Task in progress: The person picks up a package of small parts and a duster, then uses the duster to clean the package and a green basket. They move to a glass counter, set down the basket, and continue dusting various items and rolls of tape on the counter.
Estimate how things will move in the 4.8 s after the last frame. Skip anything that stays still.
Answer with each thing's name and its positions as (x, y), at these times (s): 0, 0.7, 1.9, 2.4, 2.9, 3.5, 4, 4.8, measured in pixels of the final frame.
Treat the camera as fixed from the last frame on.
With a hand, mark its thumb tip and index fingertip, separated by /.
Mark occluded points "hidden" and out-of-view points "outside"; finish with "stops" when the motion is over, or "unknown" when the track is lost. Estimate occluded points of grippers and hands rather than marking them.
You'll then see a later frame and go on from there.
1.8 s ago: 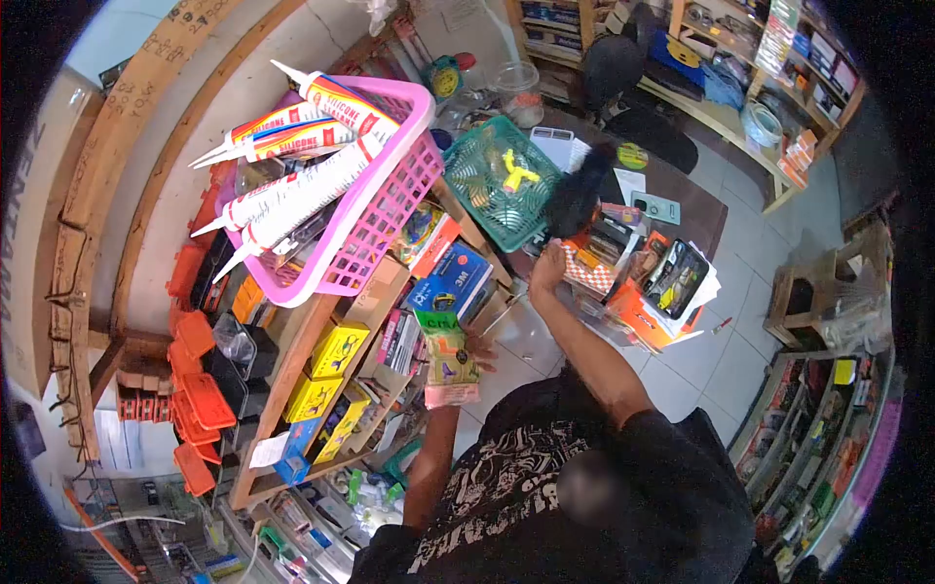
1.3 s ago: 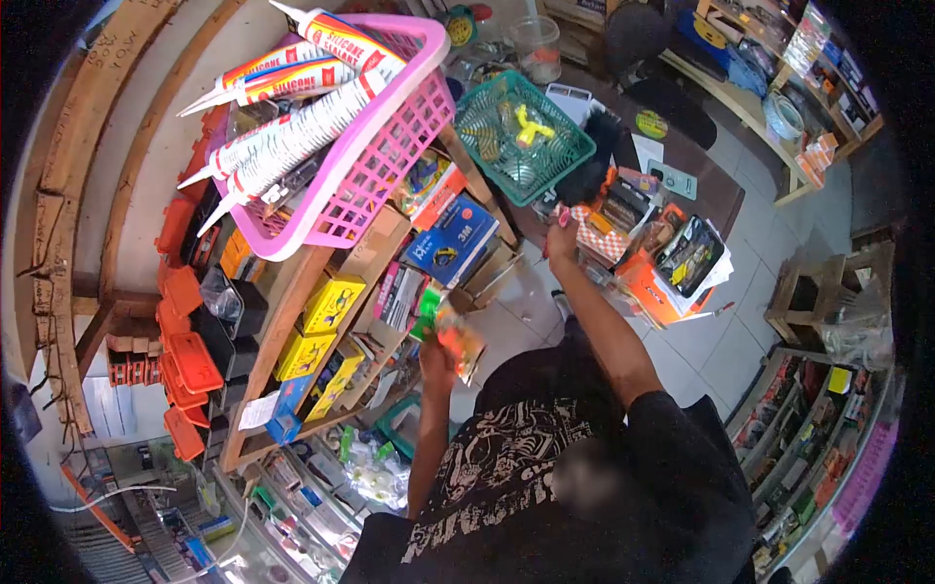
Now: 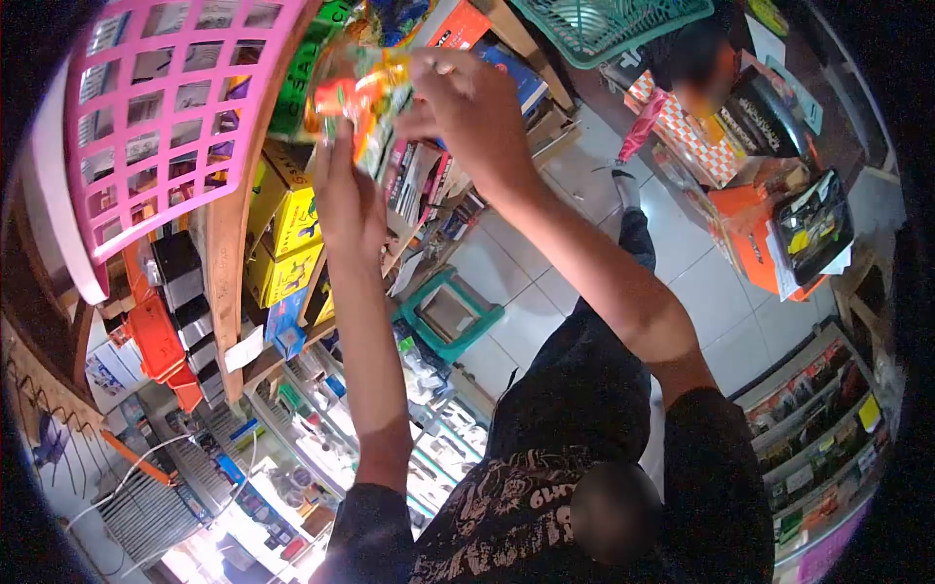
green-labelled packet of small parts: (343, 95) (374, 21) (406, 27) stops
clear packet of yellow parts: outside outside outside outside (538, 159) (462, 380) (458, 416) (445, 351)
left hand: (343, 126)/(346, 118) (389, 37)/(313, 26) (420, 41)/(394, 24) (532, 286)/(524, 246) (469, 307)/(440, 268) (475, 374)/(462, 327) (468, 416)/(454, 380) (410, 358)/(434, 325)
right hand: (412, 77)/(412, 64) (420, 82)/(443, 7) (534, 17)/outside outside (562, 89)/(527, 95) (478, 433)/(458, 375) (444, 419)/(437, 409) (614, 111)/(634, 112)

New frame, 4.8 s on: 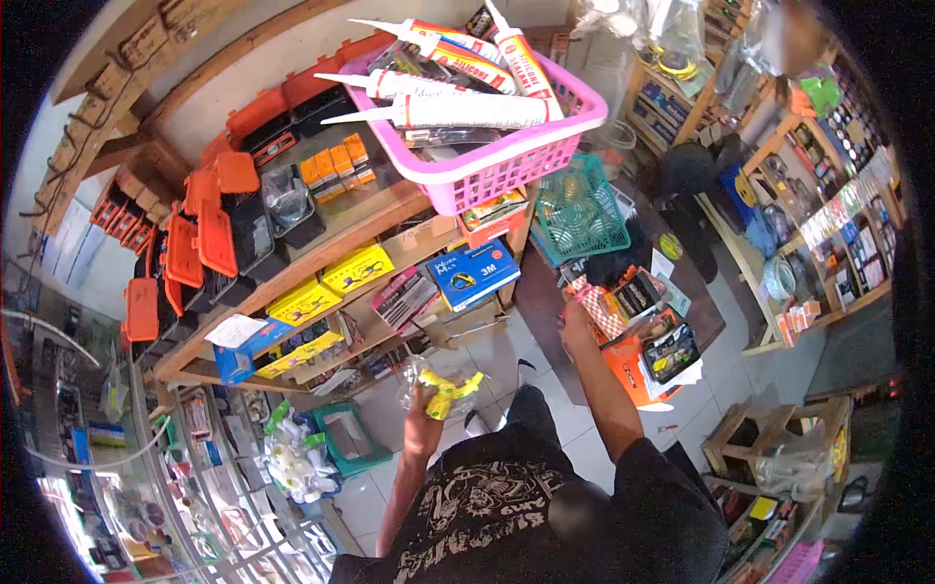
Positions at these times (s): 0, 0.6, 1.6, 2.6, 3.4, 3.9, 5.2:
black feather duster: (614, 263) (634, 249) (364, 365) (340, 393) (361, 413) (356, 417) (345, 320)
clear packet of yellow parts: (443, 390) (422, 400) (348, 426) hidden hidden hidden (362, 440)
left hand: (415, 388)/(435, 374) (395, 401)/(415, 386) (338, 408)/(350, 391) (335, 429)/(346, 407) (270, 449)/(284, 411) (280, 449)/(281, 421) (325, 437)/(355, 418)
right hand: (563, 290)/(571, 295) (581, 271)/(575, 291) (461, 430)/(452, 415) (445, 433)/(436, 423) (461, 448)/(450, 437) (460, 453)/(449, 441) (429, 429)/(424, 406)

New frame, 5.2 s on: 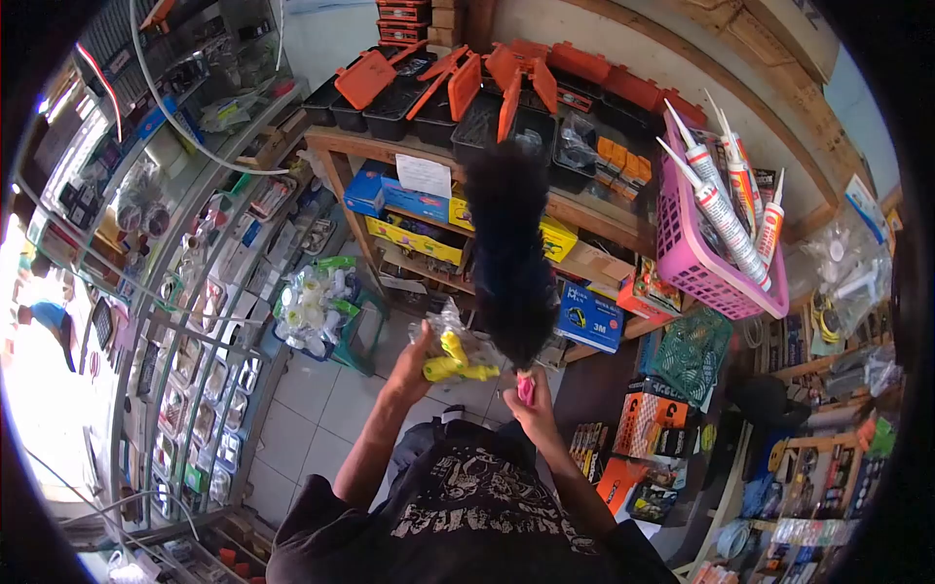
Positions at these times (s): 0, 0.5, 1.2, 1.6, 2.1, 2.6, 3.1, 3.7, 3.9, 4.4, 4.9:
black feather duster: (511, 260) (572, 243) (402, 299) (432, 324) (435, 318) (437, 315) (431, 317) (422, 337) (419, 354) (450, 320) (460, 303)
clear packet of yellow parts: (456, 355) (458, 361) (441, 395) (435, 394) (429, 382) (428, 373) (410, 325) (446, 312) (422, 304) (410, 343) (435, 347)
left hand: (423, 323)/(457, 333) (422, 340)/(454, 342) (418, 342)/(435, 327) (429, 342)/(448, 336) (405, 320)/(432, 313) (396, 305)/(429, 299) (386, 302)/(428, 295) (402, 321)/(421, 310) (387, 318)/(407, 308) (386, 315)/(406, 312) (408, 315)/(446, 311)
right hand: (504, 394)/(518, 375) (481, 380)/(508, 374) (472, 407)/(473, 402) (504, 408)/(498, 406) (508, 409)/(501, 408) (501, 403)/(495, 403) (494, 405)/(490, 403) (494, 414)/(489, 412) (498, 426)/(495, 422) (521, 406)/(518, 401) (510, 402)/(507, 400)

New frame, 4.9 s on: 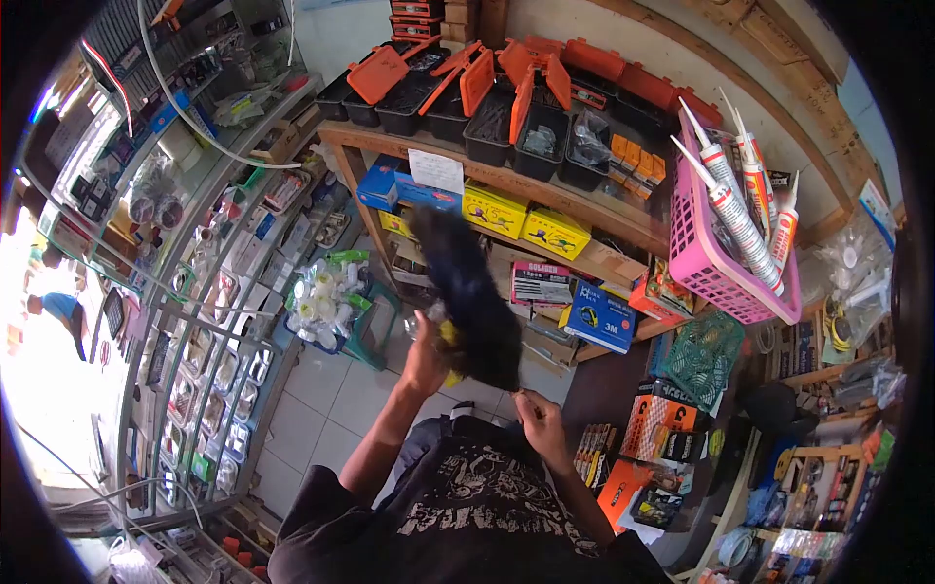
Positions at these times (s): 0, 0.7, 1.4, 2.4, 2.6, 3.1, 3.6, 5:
black feather duster: (470, 299) (447, 305) (479, 335) (442, 288) (471, 325) (454, 346) (475, 349) (692, 416)
clear packet of yellow parts: (444, 343) (436, 337) (427, 331) (476, 383) (432, 342) hidden hidden (474, 363)
left hand: (417, 310)/(456, 307) (420, 311)/(457, 309) (416, 301)/(441, 300) (439, 330)/(469, 328) (417, 318)/(442, 320) (415, 287)/(442, 281) (416, 288)/(432, 278) (459, 338)/(480, 344)
right hand: (518, 400)/(515, 398) (510, 394)/(506, 401) (527, 424)/(523, 423) (497, 409)/(506, 393) (520, 417)/(520, 413) (517, 432)/(518, 429) (514, 428)/(512, 422) (662, 393)/(655, 390)

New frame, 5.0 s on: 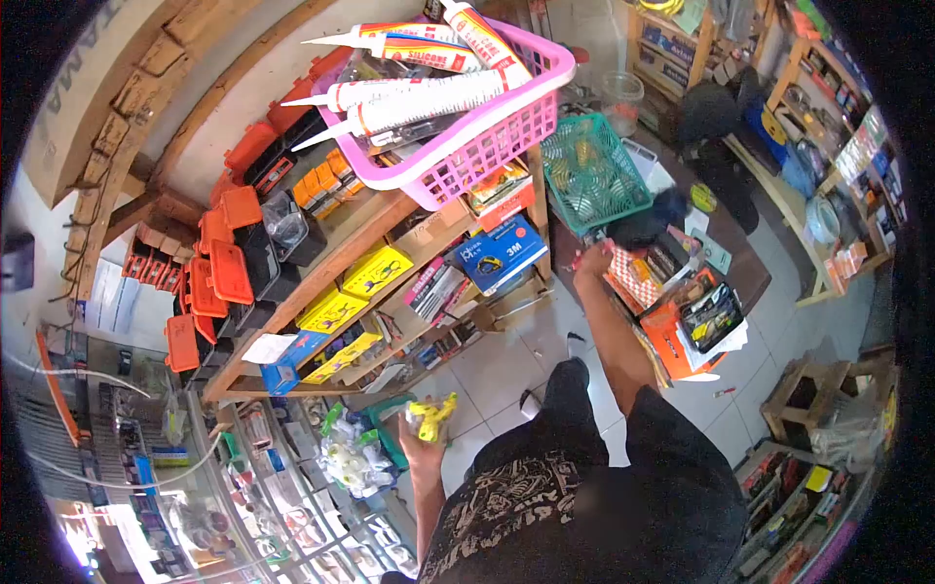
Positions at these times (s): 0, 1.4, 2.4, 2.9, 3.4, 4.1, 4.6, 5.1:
green plastic basket: (593, 174) (593, 174) (593, 174) (593, 174) (593, 170) (622, 172) (546, 311) (425, 379)
orange cardboard box: (503, 197) (503, 197) (493, 184) (494, 180) hidden hidden hidden hidden
left hand: (400, 415)/(418, 401) (472, 158)/(455, 145) (483, 208)/(458, 195) (491, 213)/(477, 200) (463, 233)/(448, 203) (546, 237)/(538, 224) (503, 339)/(517, 329) (427, 428)/(418, 419)
right hand: (602, 240)/(597, 243) (516, 195)/(515, 188) (496, 178)/(493, 174) (511, 195)/(513, 195) (587, 216)/(586, 228) (603, 238)/(606, 246) (580, 383)/(583, 394) (582, 254)/(587, 261)

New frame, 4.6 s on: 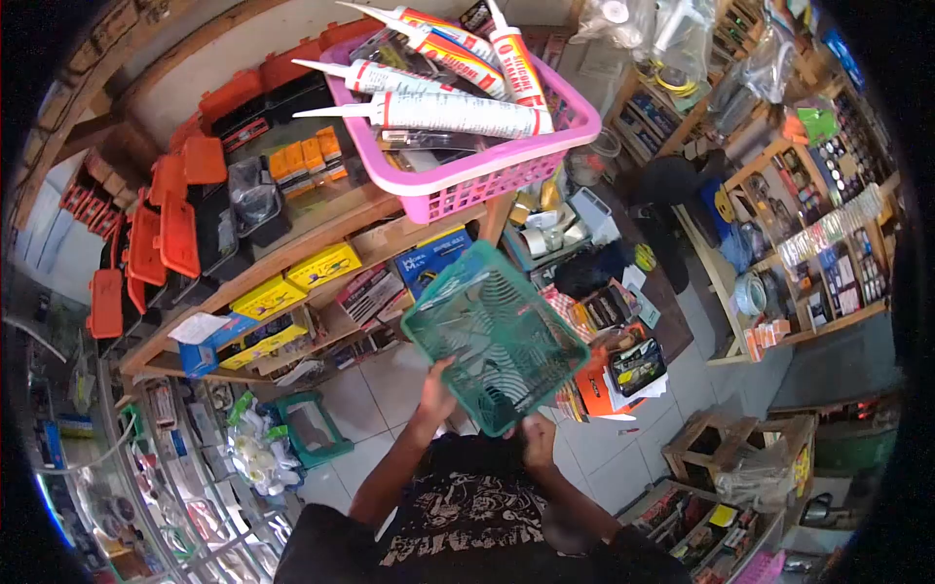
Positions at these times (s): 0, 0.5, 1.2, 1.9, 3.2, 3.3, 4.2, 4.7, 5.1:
black feather duster: (587, 270) (587, 270) (542, 303) (362, 537) (166, 484) (150, 466) (63, 415) (59, 433) (98, 431)
green plastic basket: (494, 339) (360, 386) (289, 479) outside (149, 498) (142, 492) (99, 456) stops
left hand: (449, 360)/(461, 351) (357, 437)/(348, 426) (301, 517)/(303, 510) outside (128, 511)/(130, 498) (117, 501)/(120, 489) (131, 509)/(115, 497) (126, 491)/(106, 483) (127, 492)/(109, 484)
right hand: (523, 411)/(523, 421) (527, 289)/(530, 295) (463, 359)/(463, 358) (322, 505)/(327, 502) (190, 510)/(191, 503) (174, 494)/(175, 483) (111, 454)/(115, 452) (104, 463)/(106, 459) (138, 470)/(142, 469)

